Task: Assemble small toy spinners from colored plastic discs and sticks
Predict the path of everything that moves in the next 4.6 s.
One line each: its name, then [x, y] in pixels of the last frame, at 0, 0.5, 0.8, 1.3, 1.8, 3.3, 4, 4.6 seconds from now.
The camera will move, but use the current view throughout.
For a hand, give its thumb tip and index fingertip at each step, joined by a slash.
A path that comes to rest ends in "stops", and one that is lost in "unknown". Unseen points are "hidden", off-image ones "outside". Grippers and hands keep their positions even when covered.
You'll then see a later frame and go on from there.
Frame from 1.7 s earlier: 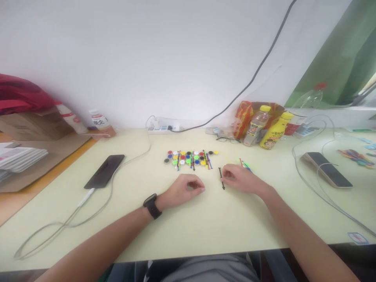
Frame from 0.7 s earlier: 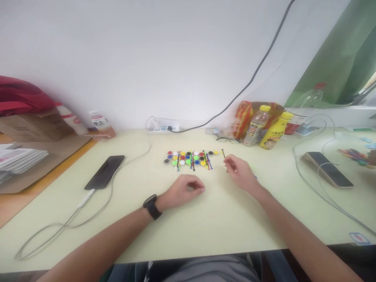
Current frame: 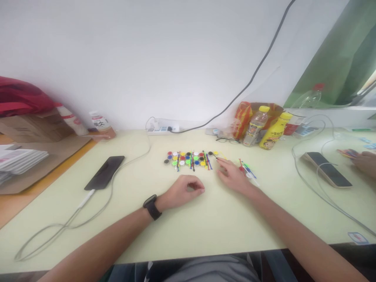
black plastic arrow stick: [220, 161] [227, 169] [213, 175] [208, 175] [205, 168] [204, 177] stops
black plastic disc: [210, 154] [223, 175] [216, 176] [202, 179] stops
left hand: [204, 192]/[204, 193] [204, 191]/[204, 192] [204, 190]/[204, 187] [204, 189]/[204, 180] [203, 187]/[201, 170] [198, 181]/[207, 180] [193, 169]/[192, 156] [194, 172]/[196, 162]
right hand: [218, 172]/[214, 161] [232, 162]/[239, 171] [218, 170]/[222, 179] [212, 177]/[212, 181] [215, 172]/[213, 173] [211, 178]/[207, 184] [215, 167]/[215, 174] [215, 169]/[217, 173]

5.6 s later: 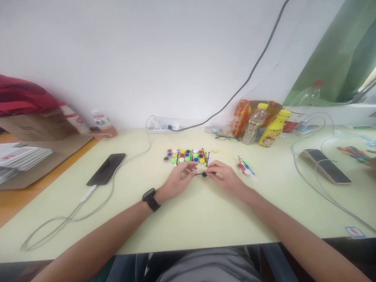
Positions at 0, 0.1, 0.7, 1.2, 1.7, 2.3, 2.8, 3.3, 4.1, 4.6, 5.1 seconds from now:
black plastic arrow stick: [203, 174] [203, 173] [201, 178] [200, 171] [197, 169] [195, 168] stops
black plastic disc: [204, 175] [204, 174] [201, 176] [198, 170] [197, 169] [194, 164] stops
yellow plastic arrow stick: hidden hidden hidden hidden hidden [224, 164] [225, 166] [222, 161] [223, 158] stops
left hand: [196, 171]/[200, 166] [197, 171]/[200, 167] [202, 175]/[206, 173] [197, 171]/[198, 170] [196, 169]/[198, 168] [193, 164]/[194, 168] stops
right hand: [210, 174]/[205, 177] [210, 174]/[203, 176] [210, 171]/[206, 169] [208, 177]/[208, 155] [214, 166]/[212, 166] [219, 168]/[217, 163] [222, 166]/[219, 163] [225, 165]/[218, 162] [224, 159]/[220, 158] [221, 157]/[219, 154] [222, 157]/[219, 154]

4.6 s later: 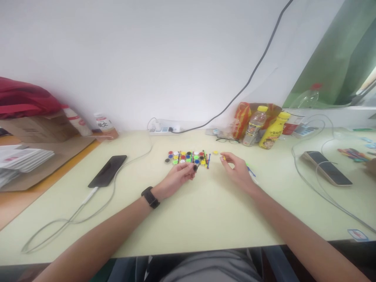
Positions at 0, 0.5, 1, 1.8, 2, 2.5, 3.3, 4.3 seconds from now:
black plastic arrow stick: [196, 168] [196, 168] [198, 169] [196, 171] [197, 171] [195, 168] [216, 161] [232, 167]
black plastic disc: [195, 168] [195, 168] [195, 167] [195, 167] [195, 167] [192, 165] [218, 166] [233, 169]
yellow plastic arrow stick: [224, 158] [222, 159] [223, 159] [223, 162] [223, 163] [216, 177] [221, 167] [198, 179]
yellow plastic disc: [216, 153] [216, 153] [216, 153] [216, 153] [216, 153] [212, 186] [210, 192] [201, 178]
left hand: [193, 165]/[195, 171] [194, 166]/[195, 170] [194, 166]/[194, 171] [193, 165]/[195, 170] [194, 165]/[195, 170] [191, 163]/[192, 165] [207, 192]/[210, 177] [205, 181]/[205, 177]
right hand: [221, 159]/[220, 156] [223, 159]/[220, 156] [224, 160]/[219, 157] [219, 166]/[219, 160] [220, 166]/[219, 161] [216, 169]/[229, 176] [221, 169]/[221, 170] [208, 179]/[203, 174]

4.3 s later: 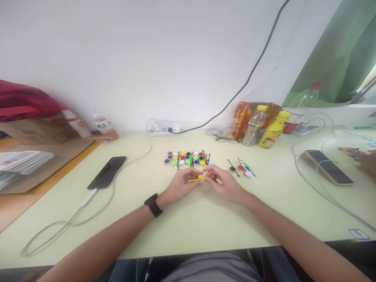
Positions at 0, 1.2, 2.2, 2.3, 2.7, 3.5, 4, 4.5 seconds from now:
left hand: [205, 182]/[205, 177] [202, 179]/[199, 175] [200, 175]/[202, 171] [201, 175]/[202, 172] stops
right hand: [208, 179]/[202, 174] [212, 174]/[209, 165] [209, 176]/[204, 168] [210, 175]/[207, 161] [213, 171]/[223, 188] [214, 170]/[229, 187] [205, 179]/[210, 175] [212, 175]/[211, 159]

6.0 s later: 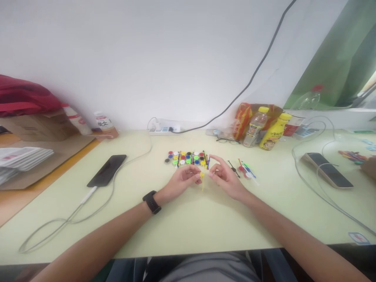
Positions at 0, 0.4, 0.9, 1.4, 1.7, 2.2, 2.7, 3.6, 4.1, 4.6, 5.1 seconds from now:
black plastic arrow stick: [234, 169] [234, 169] [234, 169] [234, 169] [234, 169] [234, 169] [234, 169] [232, 165] [214, 195] [208, 199] [208, 199]
black plastic disc: [234, 170] [234, 170] [234, 170] [234, 170] [234, 170] [234, 170] [234, 170] [224, 187] [218, 197] [208, 200] [208, 200]
yellow plastic arrow stick: [203, 179] [202, 177] [203, 180] [203, 181] [203, 176] [201, 176] [205, 184] [196, 182] [194, 175] [196, 180] [198, 185]
bunch of green, blue, red and white spinners: [246, 170] [246, 170] [246, 170] [246, 170] [246, 170] [246, 170] [246, 170] hidden hidden [215, 191] [218, 192]
left hand: [203, 176]/[202, 175] [202, 175]/[202, 174] [203, 178]/[203, 176] [203, 177]/[203, 175] [202, 177]/[203, 174] [202, 175]/[202, 173] [204, 181]/[205, 177] [202, 179]/[198, 175] [200, 175]/[203, 177] [203, 184]/[209, 172] [200, 179]/[205, 172]
right hand: [210, 175]/[209, 158] [213, 172]/[221, 188] [206, 180]/[209, 175] [208, 179]/[206, 162] [207, 181]/[204, 165] [211, 175]/[224, 189] [204, 181]/[207, 180] [229, 168]/[228, 159] [214, 204]/[200, 182] [216, 170]/[210, 162] [237, 141]/[231, 142]

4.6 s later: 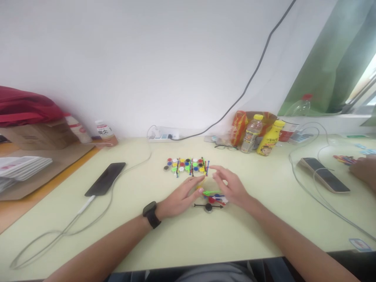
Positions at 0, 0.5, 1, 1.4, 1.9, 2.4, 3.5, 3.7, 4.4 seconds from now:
clear plastic bag: hidden [233, 137] [229, 132] [233, 136] [203, 191] [198, 197] [197, 179] [200, 175] [196, 171]
left hand: [203, 191]/[209, 178] [200, 186]/[205, 178] [198, 184]/[203, 179] [194, 179]/[196, 167] [204, 170]/[200, 177] [196, 170]/[197, 176] [184, 158]/[182, 170] [181, 157]/[181, 166] [179, 157]/[180, 163]
right hand: [215, 176]/[209, 168] [235, 147]/[229, 148] [232, 133]/[229, 133] [246, 132]/[243, 132] [210, 171]/[210, 163] [212, 171]/[210, 170] [218, 177]/[212, 168] [218, 166]/[217, 156] [212, 164]/[209, 166]

